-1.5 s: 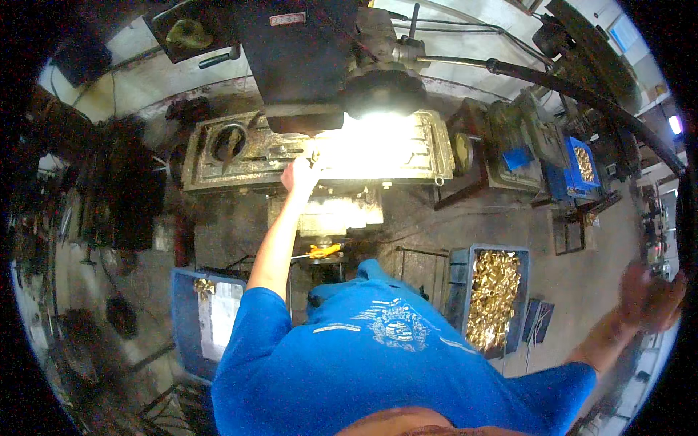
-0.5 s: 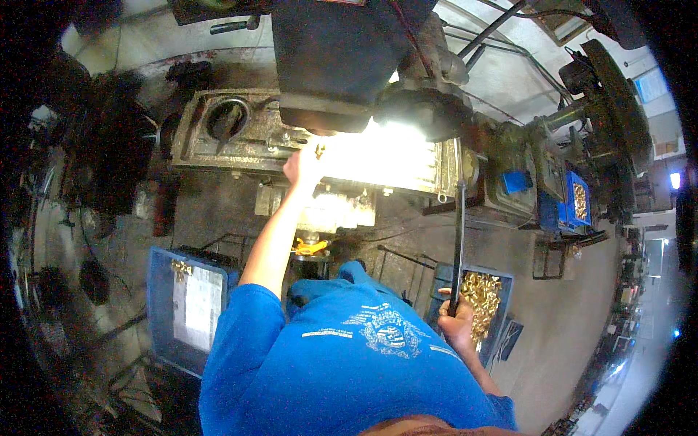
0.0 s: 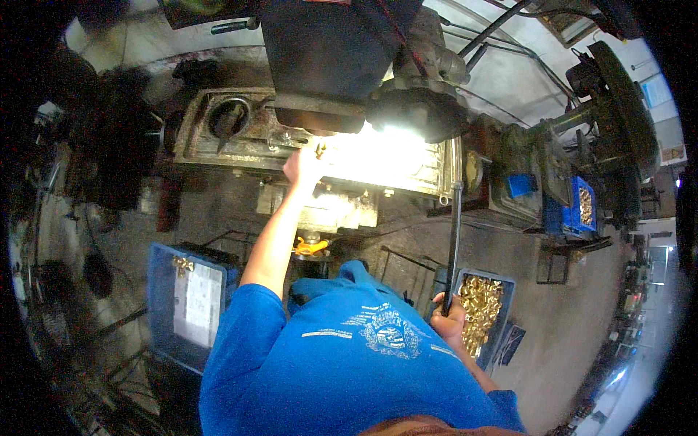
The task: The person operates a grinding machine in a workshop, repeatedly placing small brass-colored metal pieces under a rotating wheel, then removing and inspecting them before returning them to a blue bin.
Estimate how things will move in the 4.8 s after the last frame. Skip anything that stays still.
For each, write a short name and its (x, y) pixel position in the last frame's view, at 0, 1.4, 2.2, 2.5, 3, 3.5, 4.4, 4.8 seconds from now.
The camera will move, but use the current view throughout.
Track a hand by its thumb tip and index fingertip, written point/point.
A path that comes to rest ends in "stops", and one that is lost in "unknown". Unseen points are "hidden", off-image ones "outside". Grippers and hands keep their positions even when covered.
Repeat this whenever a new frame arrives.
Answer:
long black feed lever: (456, 213) (435, 200) (430, 196) (429, 195) stops
right hand: (434, 316)/(437, 304) (416, 289)/(422, 289) (413, 283)/(419, 283) (413, 280)/(418, 279) stops

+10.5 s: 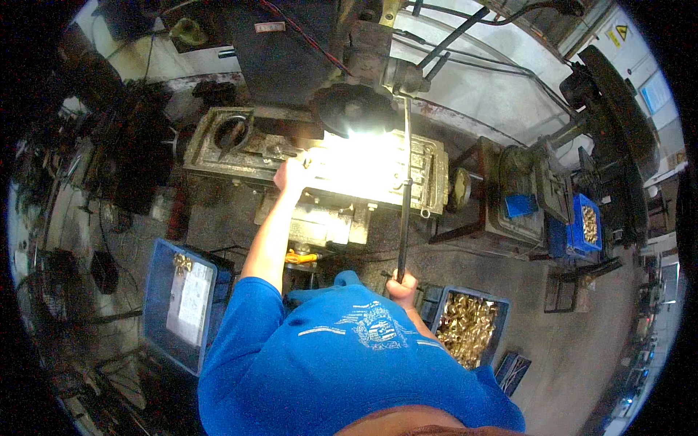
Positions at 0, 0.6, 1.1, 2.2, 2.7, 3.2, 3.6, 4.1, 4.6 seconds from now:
long black feed lever: (406, 202) (405, 202) (404, 200) (443, 203) (451, 161) (458, 118) (461, 83) (461, 83) hidden
small brass fitting: (306, 162) (306, 163) (306, 162) (307, 162) (304, 159) (300, 160) (300, 164) (320, 200) (345, 243)
left hand: (317, 164)/(299, 173) (316, 165)/(299, 172) (316, 166)/(297, 173) (318, 163)/(300, 171) (316, 160)/(300, 173) (310, 164)/(298, 176) (310, 166)/(302, 164) (320, 168)/(315, 164) (348, 249)/(344, 244)
right hand: (390, 280)/(396, 283) (390, 280)/(397, 284) (391, 277)/(396, 282) (460, 360)/(446, 358) unknown

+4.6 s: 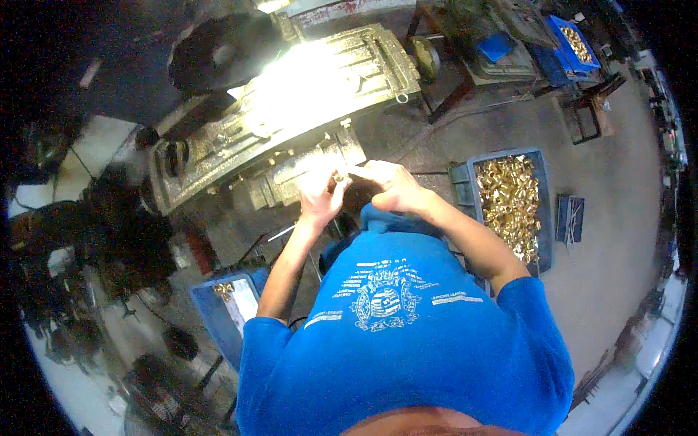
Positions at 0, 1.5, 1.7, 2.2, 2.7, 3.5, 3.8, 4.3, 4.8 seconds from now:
small brass fitting: (339, 177) (325, 177) (328, 174) (328, 172) (330, 169) stops
left hand: (347, 180)/(339, 177) (329, 176)/(323, 170) (332, 172)/(324, 167) (337, 172)/(327, 169) (336, 167)/(326, 165) (320, 171)/(328, 159) stops
right hand: (379, 198)/(350, 169) (344, 174)/(328, 165) (344, 171)/(329, 163) (346, 164)/(333, 161) (347, 165)/(334, 159) (349, 196)/(326, 173) stops

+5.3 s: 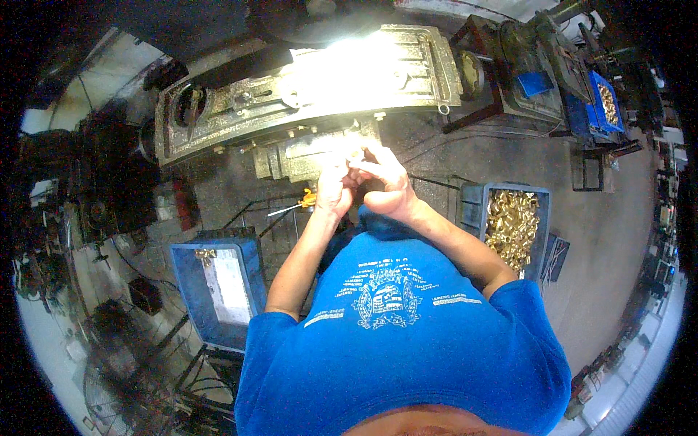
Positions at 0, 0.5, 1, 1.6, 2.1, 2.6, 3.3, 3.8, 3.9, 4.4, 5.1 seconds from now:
small brass fitting: (356, 156) (358, 158) (405, 190) hidden hidden hidden hidden hidden hidden hidden hidden
dark table handwheel: (146, 140) (146, 140) (146, 140) (146, 140) (150, 139) (161, 136) (160, 134) (159, 136) (159, 136) (159, 136) (144, 149)
left hand: (345, 160)/(354, 148) (346, 158)/(354, 153) (372, 193)/(373, 182) (198, 189)/(196, 182) (150, 136)/(142, 140) (161, 136)/(154, 142) (158, 127)/(150, 130) (158, 130)/(150, 133) (159, 130)/(151, 134) (159, 137)/(152, 141) (175, 160)/(173, 154)
right hand: (370, 190)/(352, 162) (367, 189)/(354, 163) (412, 208)/(406, 181) (510, 245)/(512, 244) (487, 215)/(498, 199) (454, 236)/(461, 224) (427, 217)/(435, 203) (430, 234)/(436, 223) (430, 233)/(436, 221) (431, 224)/(437, 211) (424, 197)/(421, 186)

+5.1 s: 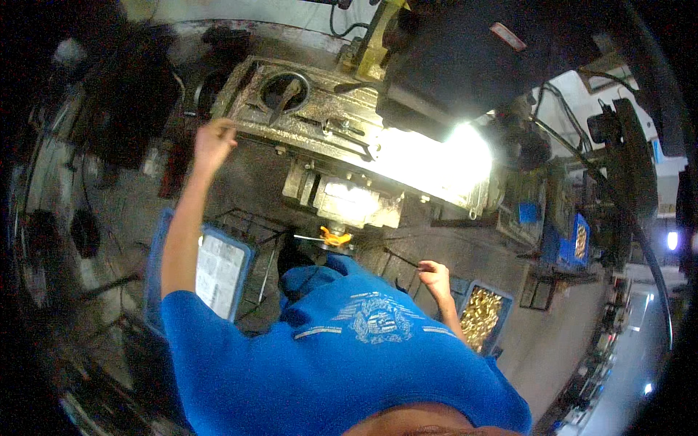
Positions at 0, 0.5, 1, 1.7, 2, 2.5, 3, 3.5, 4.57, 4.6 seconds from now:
yellow air blow gun: (333, 238) (332, 237) (376, 260) (406, 189) (400, 193) (355, 250) (354, 247) (334, 236) stops
left hand: (232, 129)/(232, 122) (323, 245)/(314, 240) (353, 255)/(361, 245) (300, 190)/(302, 179) (311, 202)/(311, 186) (344, 252)/(349, 240) (329, 240)/(324, 235) (315, 226)/(306, 235) (193, 229)/(184, 227) (189, 231)/(181, 231)
right hand: (423, 274)/(422, 264) (398, 279)/(394, 267) (385, 284)/(372, 264) (408, 197)/(408, 170) (400, 204)/(396, 188) (358, 260)/(361, 256) (365, 258)/(355, 241) (384, 264)/(379, 253) (403, 276)/(399, 262) (404, 277)/(400, 262)

